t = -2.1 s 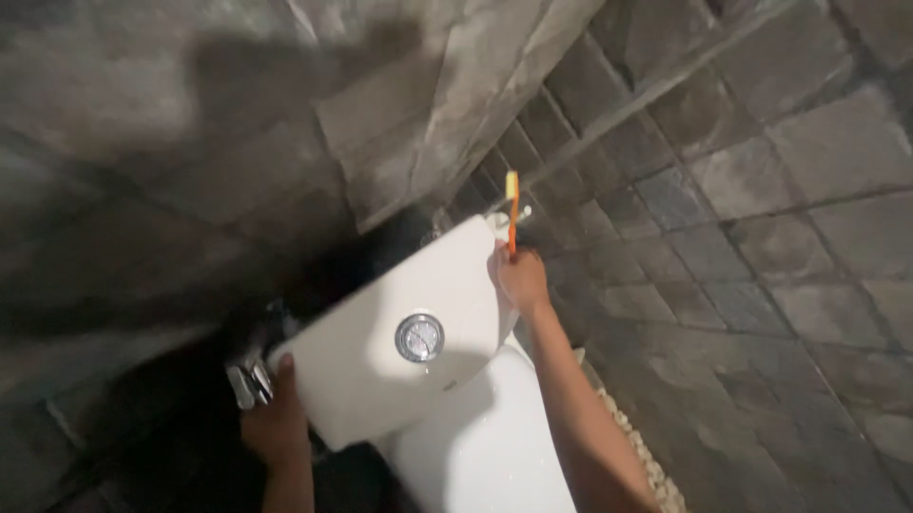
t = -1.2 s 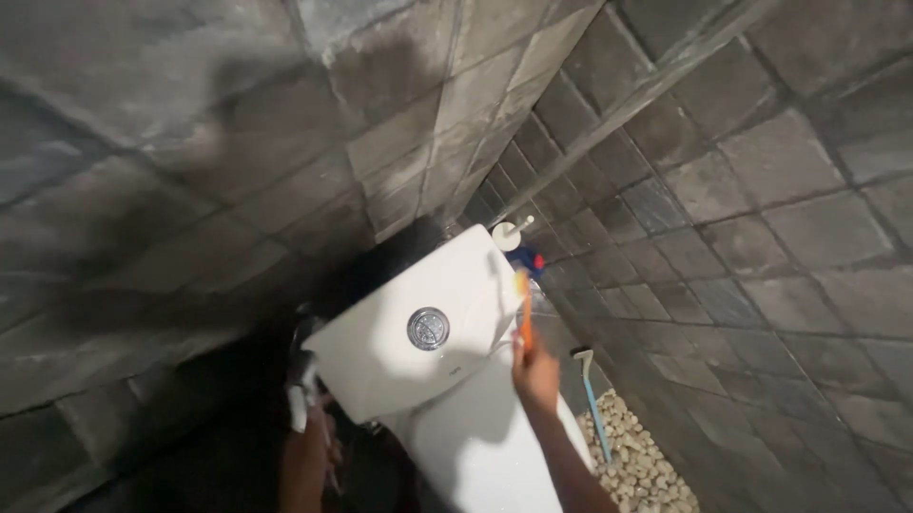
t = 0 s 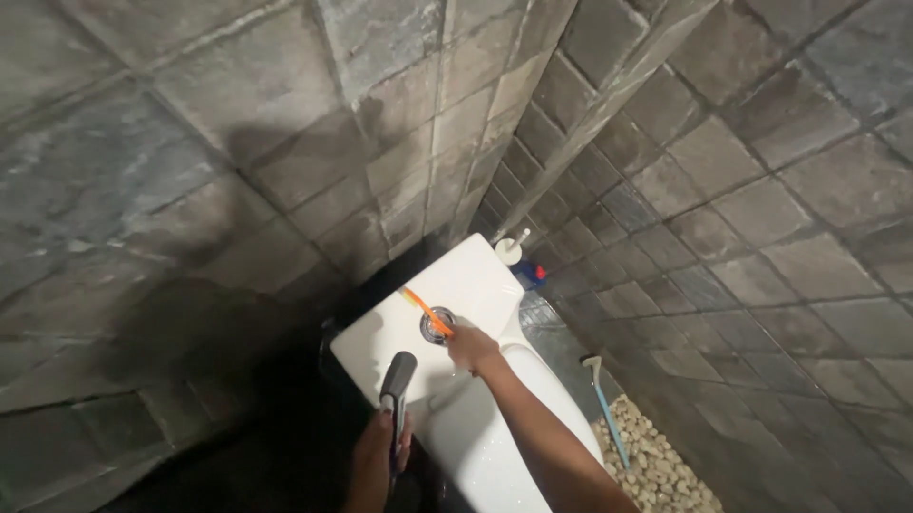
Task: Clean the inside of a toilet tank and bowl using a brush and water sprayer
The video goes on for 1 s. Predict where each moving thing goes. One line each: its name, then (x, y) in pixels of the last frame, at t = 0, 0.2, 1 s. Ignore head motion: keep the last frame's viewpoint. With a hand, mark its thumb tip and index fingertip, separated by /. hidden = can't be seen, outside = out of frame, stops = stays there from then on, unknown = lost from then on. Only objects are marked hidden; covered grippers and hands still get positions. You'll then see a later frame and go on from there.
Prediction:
orange toothbrush with yellow head: (434, 318) (486, 307) (749, 467)
handheld water sprayer: (395, 392) (412, 393) (714, 472)
left hand: (385, 415)/(408, 427) (400, 416)/(427, 420) outside/(703, 483)
right hand: (458, 340)/(450, 343) (466, 330)/(441, 333) (711, 497)/(711, 501)

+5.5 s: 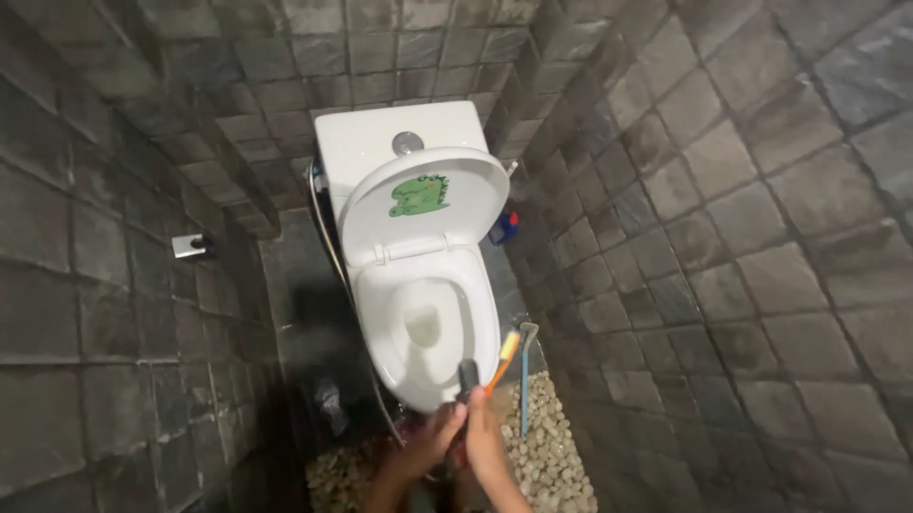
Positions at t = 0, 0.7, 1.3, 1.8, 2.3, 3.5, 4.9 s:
orange toothbrush with yellow head: (499, 370) (496, 312) (534, 329) (317, 247) (267, 213) (539, 296) (539, 296)
handheld water sprayer: (466, 388) (457, 392) (349, 352) (281, 381) (273, 421) (397, 402) outside
left hand: (452, 398)/(453, 421) (445, 411)/(445, 425) (342, 374)/(357, 387) (270, 402)/(304, 400) (268, 444)/(293, 430) (395, 425)/(413, 436) outside
right hand: (483, 395)/(460, 408) (479, 317)/(476, 326) (526, 338)/(524, 334) (325, 250)/(321, 258) (289, 231)/(281, 236) (568, 342)/(554, 345) (668, 485)/(665, 491)

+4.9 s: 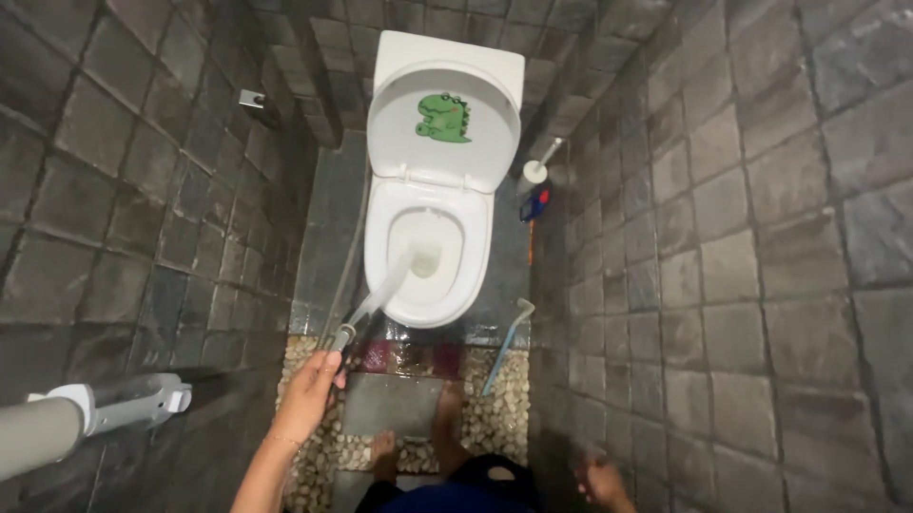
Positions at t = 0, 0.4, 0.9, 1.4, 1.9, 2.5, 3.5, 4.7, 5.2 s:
handheld water sprayer: (347, 335) (360, 366) (348, 406) (371, 444) (403, 445) (448, 447) (456, 461) (315, 417) (326, 417)
left hand: (333, 354)/(336, 385) (346, 382)/(342, 406) (332, 415)/(325, 430) (358, 453)/(350, 432) (390, 456)/(380, 454) (433, 454)/(421, 465) (441, 467)/(417, 483) (319, 419)/(286, 417) (326, 420)/(306, 421)
right hand: (581, 461)/(576, 465) outside outside outside outside outside outside outside outside

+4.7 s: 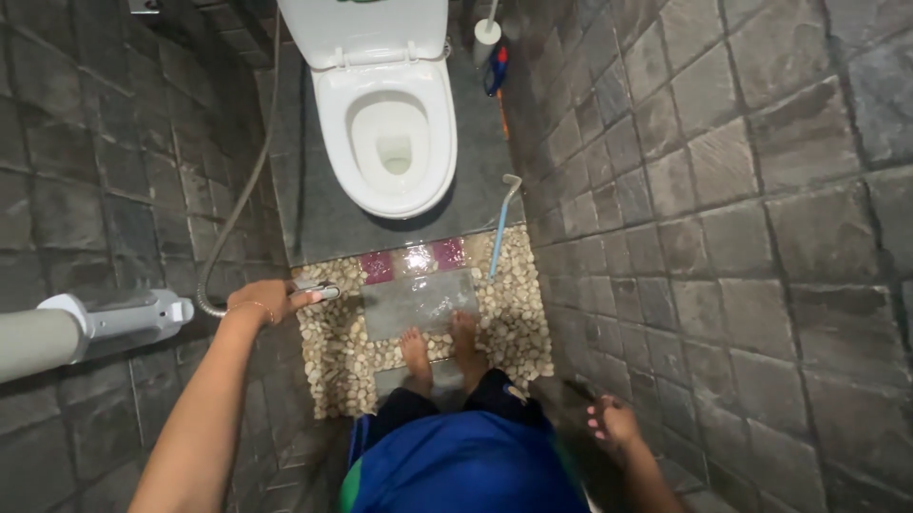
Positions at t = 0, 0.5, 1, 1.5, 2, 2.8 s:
handheld water sprayer: (320, 294) (329, 289) (361, 307) (384, 306) (351, 198) (354, 165)
left hand: (322, 291)/(294, 302) (327, 287)/(313, 301) (357, 302)/(353, 326) (381, 301)/(364, 334) (339, 215)/(345, 229) (337, 174)/(336, 199)
right hand: (603, 395)/(596, 394) (611, 392)/(603, 388) (624, 371)/(616, 370) (625, 347)/(617, 348) (619, 353)/(608, 358) (551, 324)/(544, 337)

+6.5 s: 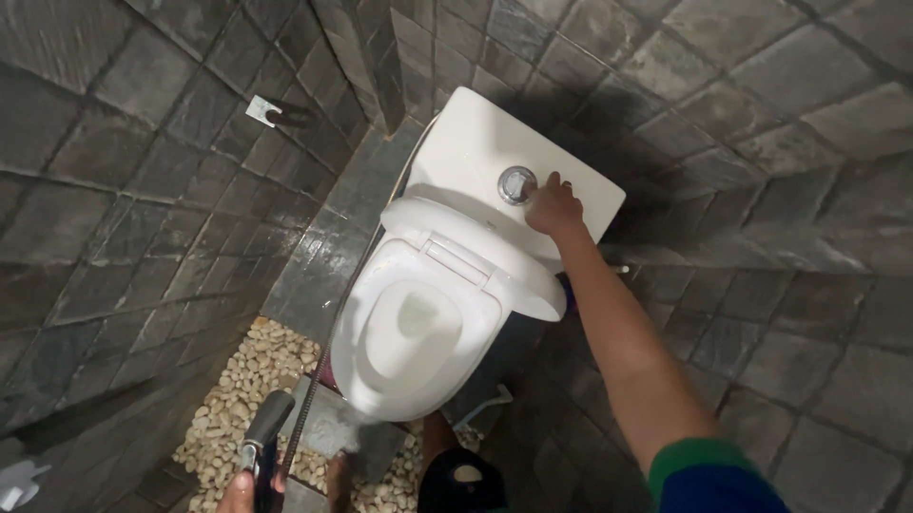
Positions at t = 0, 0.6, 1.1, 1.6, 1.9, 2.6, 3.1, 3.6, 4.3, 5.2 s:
handheld water sprayer: hidden (368, 418) (328, 472) outside outside outside outside outside outside outside
right hand: (534, 203)/(531, 188) (526, 356)/(514, 350) (415, 392)/(414, 397) (460, 453)/(440, 407) (453, 460)/(433, 426) outside outside outside outside outside

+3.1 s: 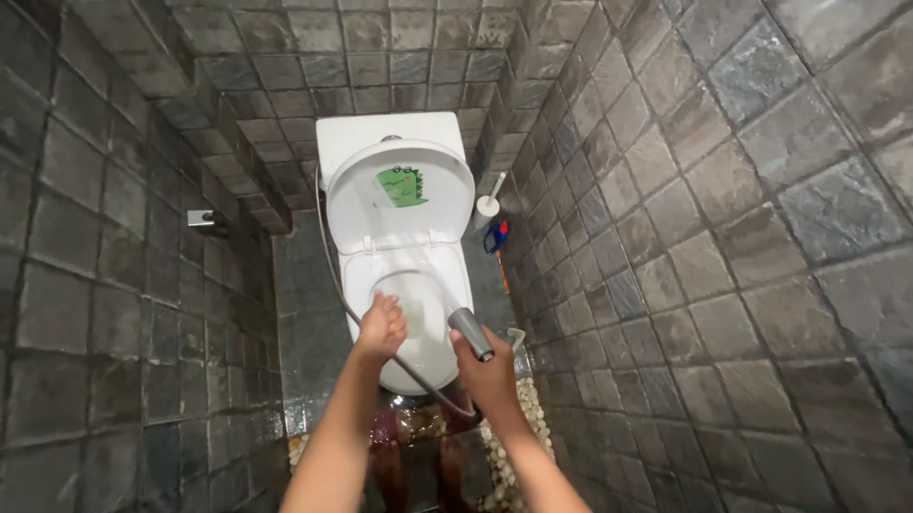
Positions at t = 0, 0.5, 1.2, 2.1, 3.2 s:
handheld water sprayer: (472, 336) (470, 328) (502, 314) (531, 316) (518, 300)
left hand: (379, 289)/(393, 301) (294, 375)/(317, 380) (276, 399)/(294, 409) (278, 405)/(293, 417) (270, 418)/(287, 430)
right hand: (454, 334)/(459, 353) (452, 331)/(459, 345) (485, 313)/(490, 326) (516, 314)/(520, 339) (501, 293)/(518, 330)

